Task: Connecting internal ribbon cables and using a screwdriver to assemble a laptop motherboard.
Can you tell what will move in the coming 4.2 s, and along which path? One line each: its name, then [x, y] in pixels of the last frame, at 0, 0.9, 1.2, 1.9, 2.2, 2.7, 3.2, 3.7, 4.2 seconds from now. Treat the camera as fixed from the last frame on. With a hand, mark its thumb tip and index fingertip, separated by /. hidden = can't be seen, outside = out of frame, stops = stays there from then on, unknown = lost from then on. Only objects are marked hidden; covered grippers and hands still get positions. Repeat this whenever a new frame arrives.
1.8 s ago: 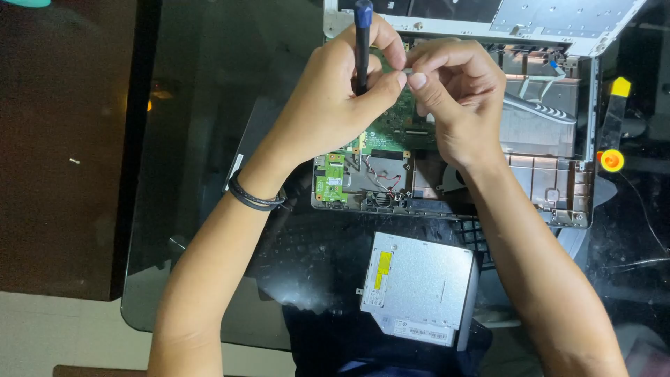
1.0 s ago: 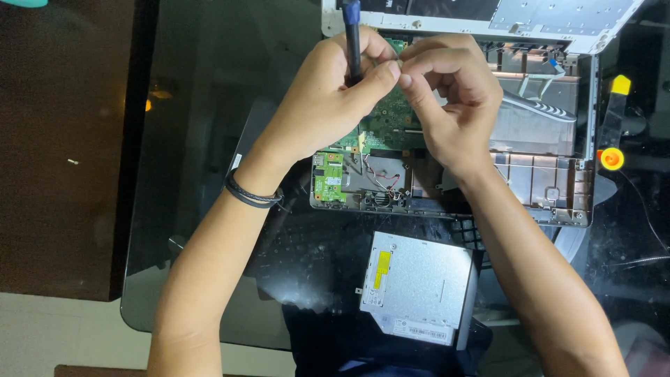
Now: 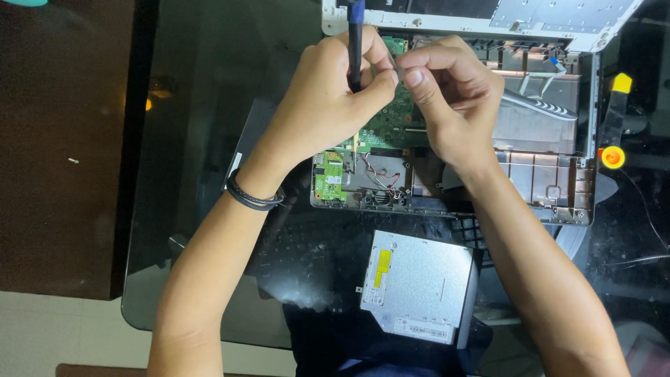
right hand: [409, 71]/[405, 63] [414, 69]/[408, 56] [415, 68]/[415, 54] [412, 69]/[410, 61] [413, 68]/[409, 64] [409, 72]/[405, 64] stops

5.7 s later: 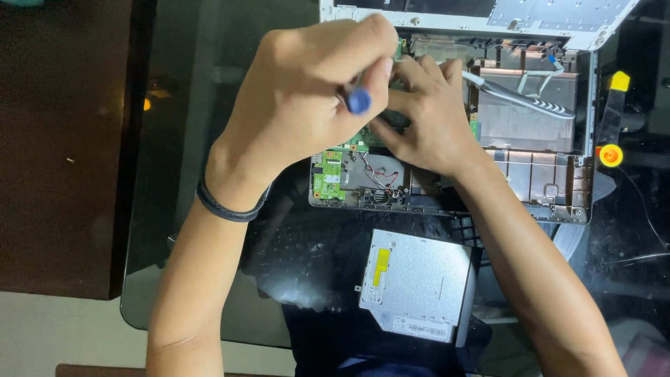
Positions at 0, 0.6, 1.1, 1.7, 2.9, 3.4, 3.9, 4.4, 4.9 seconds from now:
black screwdriver with blue cap: [348, 94] [366, 180] [347, 155] [344, 145] [344, 135] [359, 142] [358, 141] [356, 120] [352, 83]
white flat ribbon cable: hidden [423, 123] [401, 94] [399, 82] [393, 75] [395, 73] [399, 83] [393, 81] [391, 72]
left hand: [380, 53]/[368, 76] [396, 109]/[412, 113] [369, 79]/[390, 84] [360, 61]/[384, 71] [361, 55]/[377, 64] [372, 70]/[371, 85] [375, 68]/[389, 74] [396, 82]/[377, 71] [390, 77]/[379, 74]
right hand: [368, 120]/[375, 106] [375, 99]/[386, 111] [381, 101]/[393, 111] [383, 89]/[399, 109] [416, 69]/[414, 63] [416, 76]/[418, 74] [412, 75]/[417, 71] [407, 74]/[412, 71] [405, 76]/[410, 69]

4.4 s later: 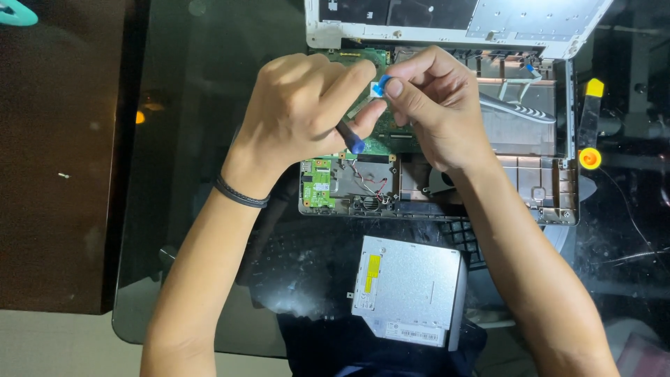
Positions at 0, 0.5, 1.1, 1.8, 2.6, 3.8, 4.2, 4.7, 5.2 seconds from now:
black screwdriver with blue cap: [341, 128] [337, 93] [333, 93] [332, 93] [334, 96] [329, 108] [329, 111] [328, 106] [322, 105]
small blue plastic tab: [383, 82] [381, 81] [379, 81] [380, 82] [384, 81] [375, 113] [372, 119] [368, 108] [365, 106]
left hand: [379, 91]/[359, 81] [373, 87]/[362, 83] [374, 81]/[358, 86] [373, 80]/[349, 89] [376, 82]/[347, 94] [370, 118]/[345, 125] [368, 126]/[334, 129] [366, 113]/[345, 121] [363, 111]/[345, 116]
right hand: [389, 84]/[394, 80] [388, 85]/[393, 79] [385, 88]/[388, 77] [386, 87]/[385, 77] [389, 86]/[388, 78] [376, 106]/[370, 105] [375, 111]/[368, 112] [375, 104]/[370, 99] [373, 100]/[367, 97]

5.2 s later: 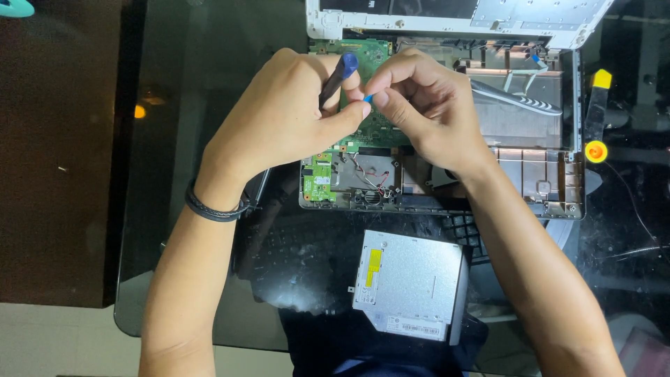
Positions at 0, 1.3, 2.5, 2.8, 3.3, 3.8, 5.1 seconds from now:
black screwdriver with blue cap: [323, 97] [354, 125] [341, 116] [343, 117] [349, 118] [332, 92] [331, 98]
white flat ribbon cable: hidden [382, 85] [382, 91] [385, 95] [387, 95] [368, 93] [362, 97]
left hand: [365, 104]/[347, 109] [383, 65]/[349, 86] [382, 84]/[353, 94] [387, 87]/[348, 97] [384, 86]/[366, 96] [331, 82]/[331, 90] [337, 106]/[344, 93]
right hand: [376, 93]/[370, 89] [389, 90]/[388, 73] [391, 91]/[386, 83] [390, 93]/[387, 93] [392, 92]/[394, 89] [383, 85]/[377, 83] [393, 74]/[383, 78]

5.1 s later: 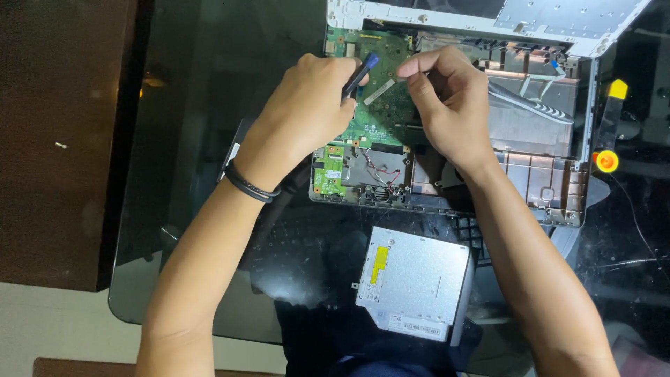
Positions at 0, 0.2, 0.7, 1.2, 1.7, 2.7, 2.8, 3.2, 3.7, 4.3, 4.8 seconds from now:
black screwdriver with blue cap: [347, 90] [350, 89] [364, 84] [362, 92] [349, 86] [366, 86] [357, 87] [347, 57] [358, 68] stops
white flat ribbon cable: [380, 91] [380, 91] [380, 91] [380, 91] [381, 91] [383, 89] [384, 88] [389, 85] [405, 70] [411, 66] [411, 64]
left hand: [352, 98]/[361, 86] [358, 100]/[358, 86] [359, 91]/[357, 82] [353, 94]/[364, 82] [362, 86]/[354, 84] [363, 89]/[355, 84] [371, 84]/[359, 87] [393, 55]/[392, 71] [404, 67]/[405, 75] [410, 59]/[410, 67] [410, 62]/[403, 70]
right hand: [414, 69]/[403, 73] [410, 69]/[403, 73] [410, 70]/[400, 75] [409, 70]/[400, 74] [411, 72]/[400, 76] [414, 69]/[406, 73] [417, 67]/[410, 68] [408, 76]/[409, 64] [414, 68]/[415, 62] [419, 65]/[424, 63] [413, 69]/[415, 60]

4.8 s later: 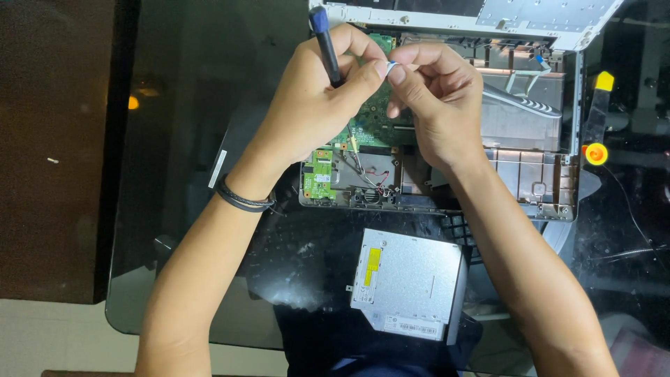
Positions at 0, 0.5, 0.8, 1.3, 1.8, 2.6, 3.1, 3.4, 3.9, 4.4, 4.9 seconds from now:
black screwdriver with blue cap: [334, 76] [335, 77] [336, 80] [340, 81] [326, 83] [398, 49] [395, 59] [394, 66] [387, 62] [379, 57] [379, 57]
white flat ribbon cable: [392, 66] [387, 68] [387, 69] [381, 74] [382, 74] [376, 83] [372, 88] [376, 83] [383, 73] [395, 67] [391, 68]
small blue plastic tab: hidden hidden hidden hidden hidden [359, 123] [361, 120] [367, 104] [383, 67] [393, 76] [389, 77]
gray and white striped toothbrush: [508, 97] [508, 97] [508, 97] [508, 97] [508, 97] [508, 97] [506, 103] [503, 115] stops
left hand: [387, 65]/[381, 73] [383, 66]/[378, 76] [382, 70]/[381, 81] [384, 72]/[379, 89] [363, 83]/[364, 84] [370, 88]/[359, 70] [359, 123]/[365, 117] [365, 103]/[362, 111] [379, 68]/[379, 69] [385, 83]/[388, 83] [387, 82]/[386, 88]
right hand: [393, 72]/[394, 63] [391, 73]/[389, 60] [391, 74]/[398, 50] [390, 74]/[387, 71] [396, 66]/[394, 75] [443, 55]/[436, 56] [441, 64]/[432, 65] [439, 56]/[434, 59] [402, 65]/[408, 70] [409, 63]/[417, 63] [405, 65]/[410, 63]

